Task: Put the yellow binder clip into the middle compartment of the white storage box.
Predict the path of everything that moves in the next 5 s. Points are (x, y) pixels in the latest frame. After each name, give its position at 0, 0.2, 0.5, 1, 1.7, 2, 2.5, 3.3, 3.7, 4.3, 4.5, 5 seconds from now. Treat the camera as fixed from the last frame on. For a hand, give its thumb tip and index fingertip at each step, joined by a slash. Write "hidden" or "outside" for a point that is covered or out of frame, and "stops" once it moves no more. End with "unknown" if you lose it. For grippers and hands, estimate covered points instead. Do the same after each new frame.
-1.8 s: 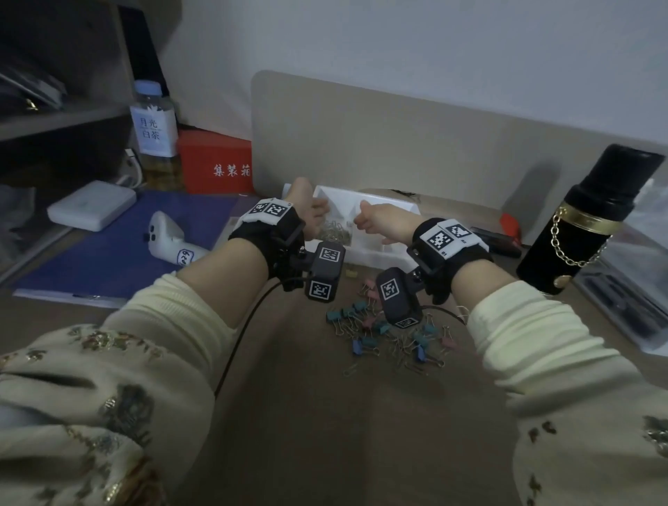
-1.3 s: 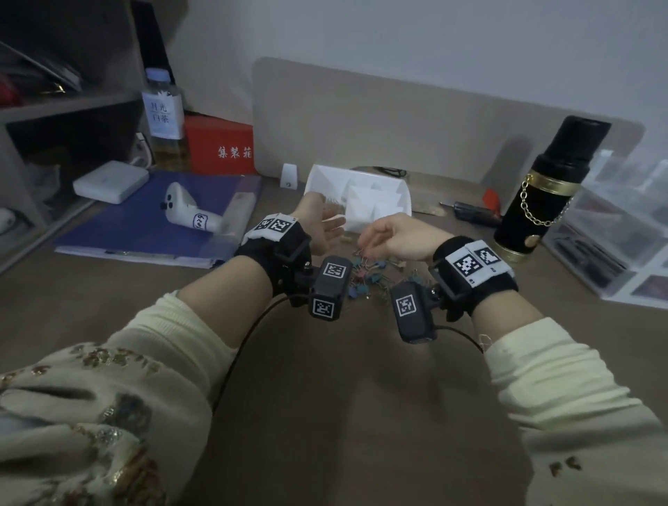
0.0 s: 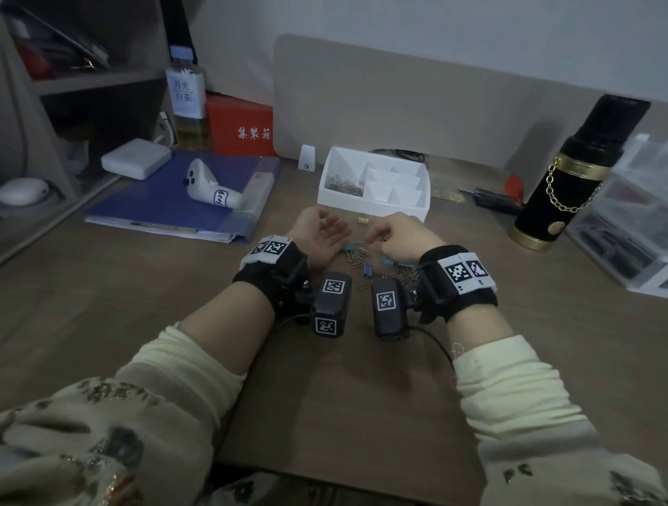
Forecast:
blue binder clip: (367, 270) (367, 270) (367, 270) (367, 270) (367, 270) (367, 270) (367, 270) (367, 270) (367, 270) (381, 246) (384, 253) hidden
left hand: (330, 216)/(341, 218) (329, 215)/(339, 218) (330, 217)/(339, 216) (329, 216)/(337, 216) (334, 211)/(354, 211) (342, 219)/(347, 207) (314, 217)/(314, 213) (312, 217)/(318, 213) (323, 219)/(332, 218) stops
right hand: (376, 245)/(364, 240) (356, 259)/(355, 243) (354, 260)/(356, 227) (363, 256)/(363, 253) (351, 210)/(350, 211) (340, 208)/(332, 200) (343, 248)/(341, 242) (379, 250)/(348, 258) (394, 278)/(384, 264) (382, 255)/(381, 246) (393, 248)/(386, 231) (384, 277)/(374, 263)

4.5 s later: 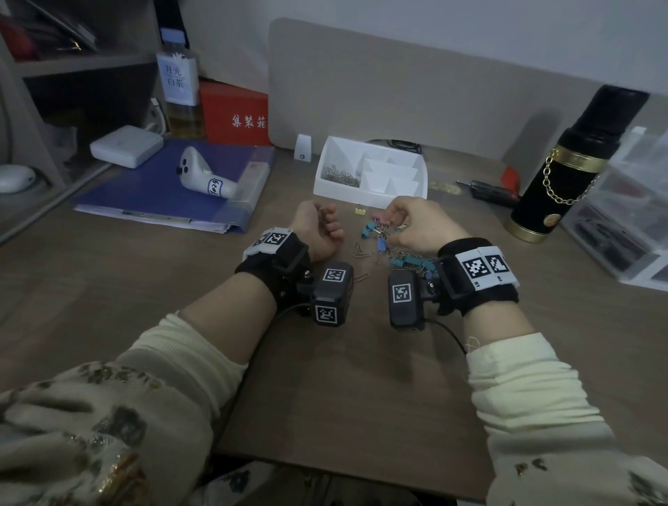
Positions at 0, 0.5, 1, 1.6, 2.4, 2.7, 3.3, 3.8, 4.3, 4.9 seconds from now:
bunch of silver paper clips: hidden hidden hidden hidden (330, 218) (344, 222) hidden hidden hidden (350, 228)
left hand: (324, 210)/(333, 209) (322, 210)/(332, 209) (322, 209)/(331, 209) (323, 209)/(335, 209) (325, 206)/(341, 206) (348, 211)/(363, 204) (329, 209)/(328, 206) (328, 209)/(331, 206) (328, 208)/(331, 205) (352, 218)/(357, 216)
right hand: (391, 239)/(383, 222) (381, 268)/(371, 254) (370, 260)/(347, 235) (366, 254)/(360, 251) (368, 221)/(359, 221) (353, 212)/(346, 209) (361, 257)/(353, 243) (374, 281)/(357, 273) (360, 267)/(359, 274) (357, 213)/(358, 215)

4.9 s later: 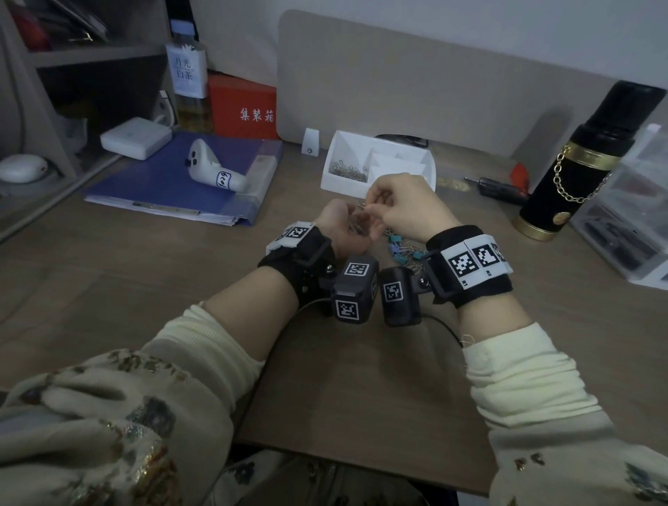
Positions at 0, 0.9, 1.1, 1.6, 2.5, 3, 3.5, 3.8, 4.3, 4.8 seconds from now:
bunch of silver paper clips: (358, 223) hidden hidden hidden hidden hidden (389, 228) (395, 221) hidden hidden
left hand: (360, 213)/(365, 210) (387, 216)/(382, 215) (390, 216)/(386, 217) (390, 218)/(386, 218) (388, 216)/(385, 217) (386, 215)/(387, 216) (389, 207)/(402, 209) (399, 200)/(415, 204) (389, 219)/(380, 214) (392, 219)/(387, 214)
right hand: (365, 208)/(366, 210) (425, 261)/(420, 246) (418, 259)/(415, 253) (437, 221)/(431, 213) (413, 264)/(411, 262) (417, 246)/(418, 251) (407, 204)/(409, 205) (408, 196)/(399, 199) (402, 262)/(401, 232) (407, 262)/(406, 256)

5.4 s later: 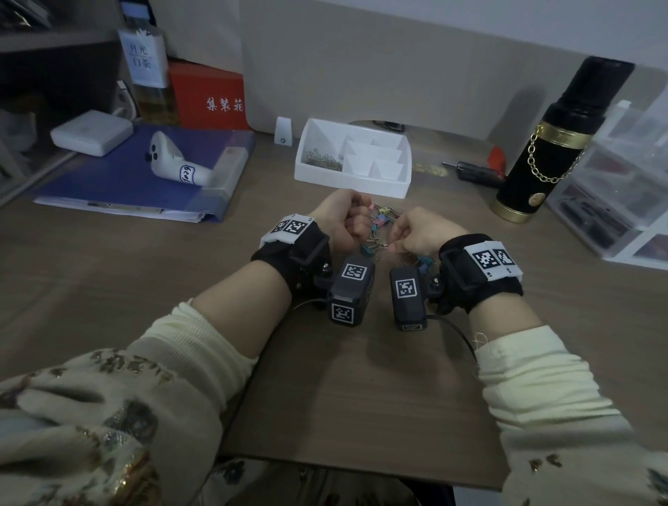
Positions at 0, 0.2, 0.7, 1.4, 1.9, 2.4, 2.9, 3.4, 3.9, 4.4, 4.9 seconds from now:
bunch of silver paper clips: hidden hidden (351, 217) (369, 223) hidden hidden hidden hidden hidden hidden hidden
blue binder clip: hidden hidden hidden hidden hidden hidden hidden (392, 200) (392, 211) (393, 222) (393, 222)
left hand: (366, 208)/(361, 203) (366, 208)/(362, 203) (360, 203)/(362, 202) (376, 203)/(391, 197) (347, 200)/(334, 199) (345, 201)/(336, 199) (346, 202)/(340, 198) (342, 201)/(337, 196) (337, 199)/(334, 195) stops
right hand: (388, 249)/(390, 248) (395, 247)/(392, 251) (402, 215)/(398, 220) (363, 207)/(359, 205) (373, 246)/(372, 239) (382, 230)/(385, 232) (371, 248)/(369, 242) (395, 207)/(397, 200) (372, 239)/(379, 239) (388, 228)/(390, 236) (381, 223)/(377, 221)

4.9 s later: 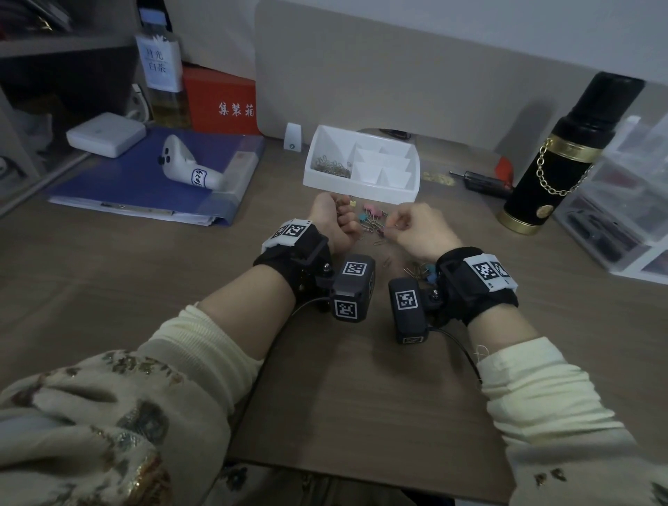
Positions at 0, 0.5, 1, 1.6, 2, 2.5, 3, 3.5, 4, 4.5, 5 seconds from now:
right hand: (390, 231)/(386, 229) (383, 243)/(371, 255) (407, 241)/(377, 242) (411, 259)/(386, 248) (442, 250)/(418, 246) (449, 248)/(419, 244) (442, 247)/(423, 243) (427, 240)/(404, 242) (408, 271)/(406, 264) (406, 261)/(415, 254) (408, 267)/(409, 265)

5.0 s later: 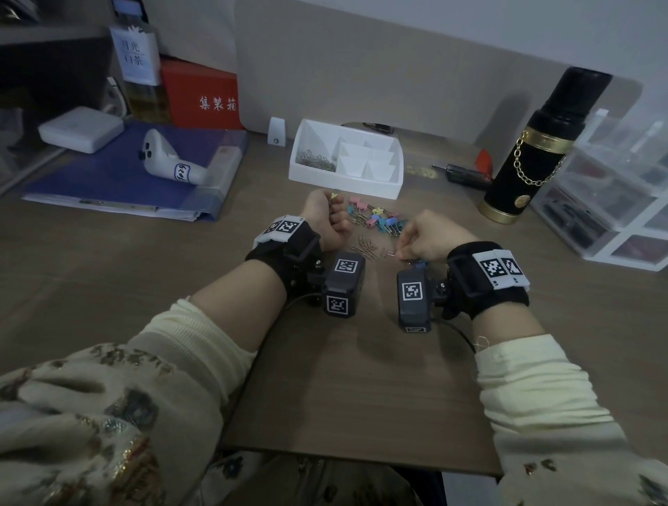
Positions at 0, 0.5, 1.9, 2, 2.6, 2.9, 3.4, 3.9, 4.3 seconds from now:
bunch of silver paper clips: hidden hidden hidden hidden (333, 220) (342, 221) (351, 224) hidden hidden
small cluster of silver paper clips: (366, 247) (366, 247) (364, 243) (363, 242) (368, 220) (364, 188) hidden hidden hidden
left hand: (338, 202)/(337, 200) (337, 203)/(336, 200) (327, 203)/(329, 203) (327, 203)/(329, 203) (331, 203)/(342, 201) (339, 202)/(354, 200) (353, 219)/(363, 218) (361, 212)/(352, 208) (373, 207)/(360, 214)
right hand: (394, 258)/(395, 255) (410, 265)/(406, 255) (363, 242)/(363, 243) (363, 242)/(364, 244) (370, 215)/(370, 217) (361, 193)/(360, 197) (345, 201)/(344, 198) (386, 183)/(378, 190) (427, 257)/(426, 249)

